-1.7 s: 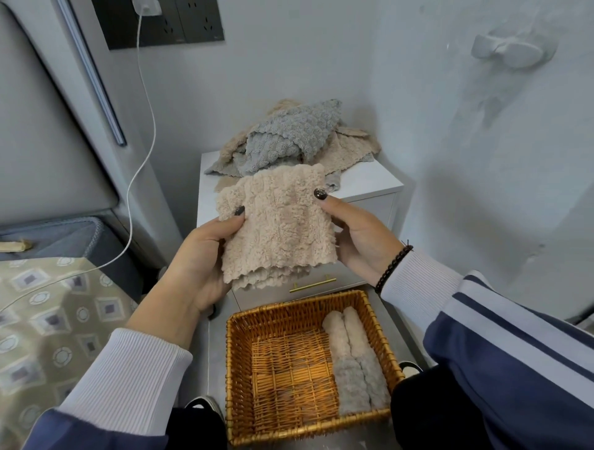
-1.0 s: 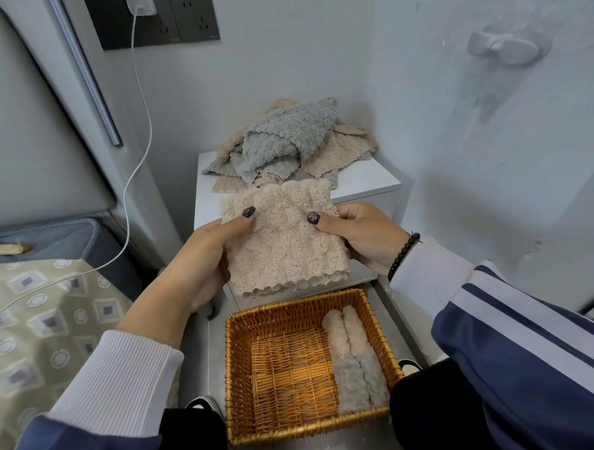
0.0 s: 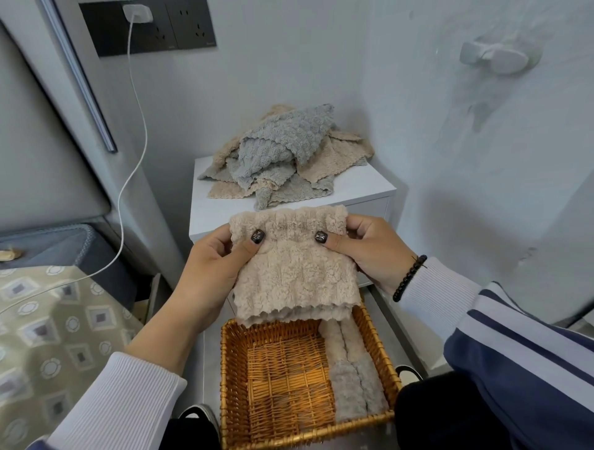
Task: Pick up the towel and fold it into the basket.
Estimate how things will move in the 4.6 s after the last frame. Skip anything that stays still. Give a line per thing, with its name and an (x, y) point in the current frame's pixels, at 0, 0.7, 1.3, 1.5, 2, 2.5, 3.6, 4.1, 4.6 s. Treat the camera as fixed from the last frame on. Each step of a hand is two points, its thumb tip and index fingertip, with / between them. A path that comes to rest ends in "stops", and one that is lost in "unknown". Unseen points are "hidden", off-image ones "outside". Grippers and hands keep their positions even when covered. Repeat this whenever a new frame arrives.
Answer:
beige textured towel: (292, 264) (301, 252) (302, 267) (301, 268) (295, 281) (301, 272) (295, 319) (304, 343) (304, 350)
left hand: (260, 239)/(266, 224) (286, 254)/(261, 230) (273, 282)/(290, 260) (277, 291)/(285, 255) (240, 252)/(272, 269) (282, 288)/(276, 240) (307, 305)/(287, 313) (310, 325)/(293, 335) (314, 330)/(292, 344)
right hand: (316, 239)/(314, 228) (328, 257)/(331, 210) (335, 271)/(316, 249) (340, 271)/(316, 248) (344, 250)/(320, 262) (324, 292)/(303, 259) (296, 341)/(295, 321) (307, 364)/(304, 340) (306, 354)/(299, 353)

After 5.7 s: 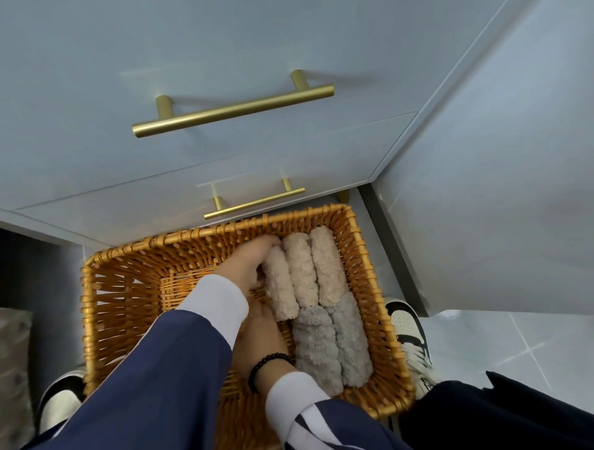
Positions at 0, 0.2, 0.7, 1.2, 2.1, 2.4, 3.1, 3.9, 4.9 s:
left hand: (281, 241)/(275, 250) (291, 240)/(289, 247) (276, 245)/(275, 251) (226, 262)/(230, 260) unknown
right hand: (240, 328)/(247, 303) (255, 319)/(264, 299) (238, 320)/(248, 305) (252, 320)/(258, 306) unknown

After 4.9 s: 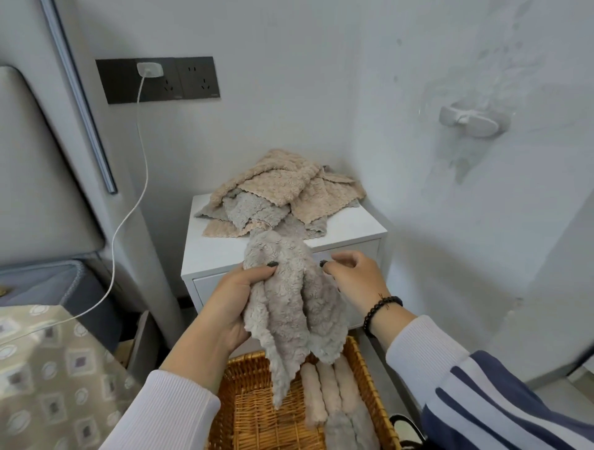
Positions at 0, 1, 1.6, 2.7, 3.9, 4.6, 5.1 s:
grey textured towel: (293, 304) (283, 323) (288, 325) (321, 325) (284, 323) (249, 331) (247, 340)
left hand: (276, 274)/(285, 265) (241, 311)/(242, 293) (257, 319)/(263, 324) (255, 327)/(253, 293) (258, 275)/(266, 279) (242, 273)/(263, 282) (237, 269)/(249, 286)
right hand: (321, 261)/(327, 260) (335, 292)/(334, 266) (325, 254)/(323, 260) (367, 247)/(364, 246) (303, 258)/(297, 267) (257, 274)/(255, 269) (256, 285)/(258, 279)

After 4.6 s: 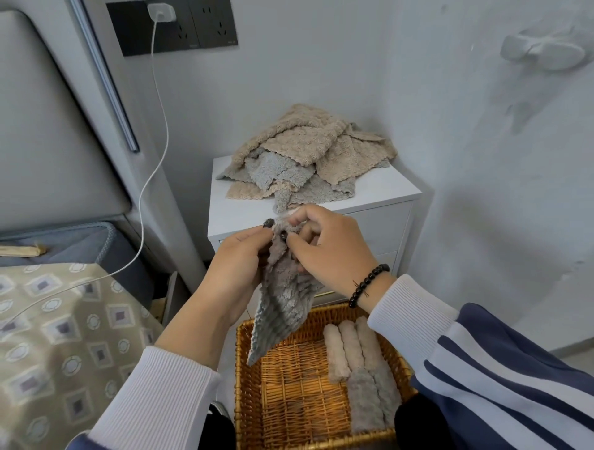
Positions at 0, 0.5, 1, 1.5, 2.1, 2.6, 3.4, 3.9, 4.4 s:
grey textured towel: (286, 288) (287, 295) (306, 306) (302, 302) (289, 298) (299, 296) (327, 273) (305, 277) (328, 288)
left hand: (272, 232)/(294, 241) (267, 227)/(281, 244) (283, 236)/(302, 248) (298, 266)/(312, 238) (275, 255)/(284, 233) (268, 256)/(283, 227) (288, 247)/(293, 233) (269, 225)/(272, 218) (309, 258)/(316, 250)
right hand: (288, 232)/(286, 227) (289, 243)/(292, 237) (292, 245)/(293, 240) (293, 231)/(315, 236) (308, 264)/(348, 268) (328, 245)/(351, 243) (338, 218)/(349, 194) (312, 245)/(314, 236) (348, 204)/(336, 213)

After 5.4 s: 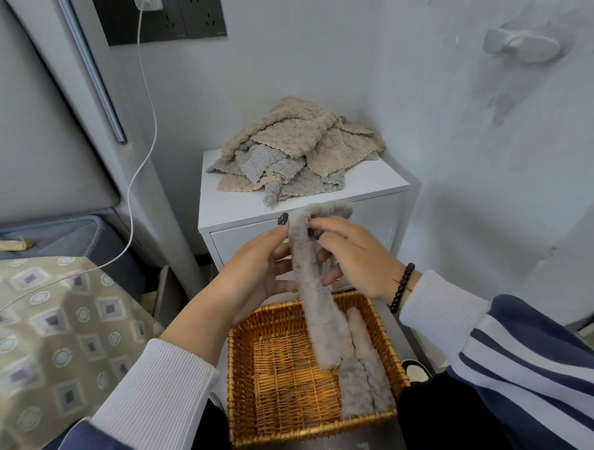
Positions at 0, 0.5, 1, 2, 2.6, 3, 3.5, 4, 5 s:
grey textured towel: (316, 278) (302, 267) (307, 293) (307, 259) (297, 278) (291, 263) (278, 249) stops
left hand: (292, 223)/(315, 234) (272, 233)/(293, 235) (277, 264)/(287, 266) (267, 246)/(284, 244) (247, 251)/(282, 249) (259, 231)/(276, 230) (256, 218)/(272, 222) (257, 221)/(268, 219) (235, 223)/(249, 214)
right hand: (315, 233)/(294, 226) (316, 224)/(314, 244) (314, 248)/(301, 261) (337, 234)/(316, 229) (341, 245)/(327, 244) (332, 220)/(326, 228) (310, 231)/(314, 247) (307, 233)/(310, 234) (304, 251)/(306, 229)

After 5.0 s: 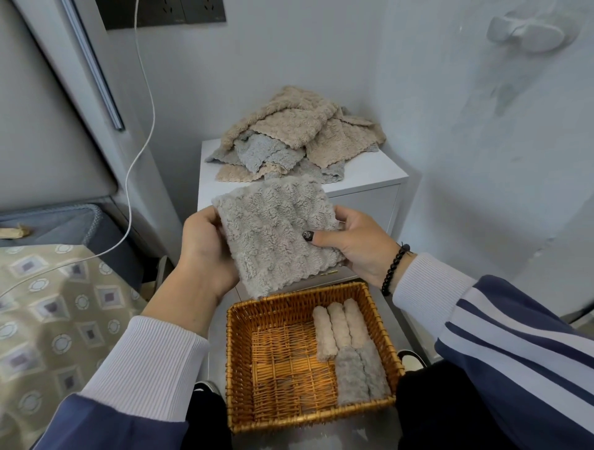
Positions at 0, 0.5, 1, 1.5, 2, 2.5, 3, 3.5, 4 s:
grey textured towel: (278, 235) (282, 252) (303, 237) (317, 241) (325, 248) (329, 292) (326, 311) (316, 348) (326, 363)
left hand: (235, 212)/(249, 202) (241, 219)/(255, 222) (279, 237)/(292, 232) (282, 258)/(290, 229) (255, 236)/(294, 223) (311, 305)/(312, 250) (307, 325)/(299, 296) (304, 346)/(299, 337) (327, 340)/(322, 341)
right hand: (304, 241)/(305, 218) (304, 240)/(301, 231) (318, 231)/(304, 228) (348, 248)/(324, 226) (395, 243)/(357, 226) (338, 316)/(325, 266) (340, 337)/(336, 321) (315, 356)/(316, 348) (320, 375)/(328, 362)

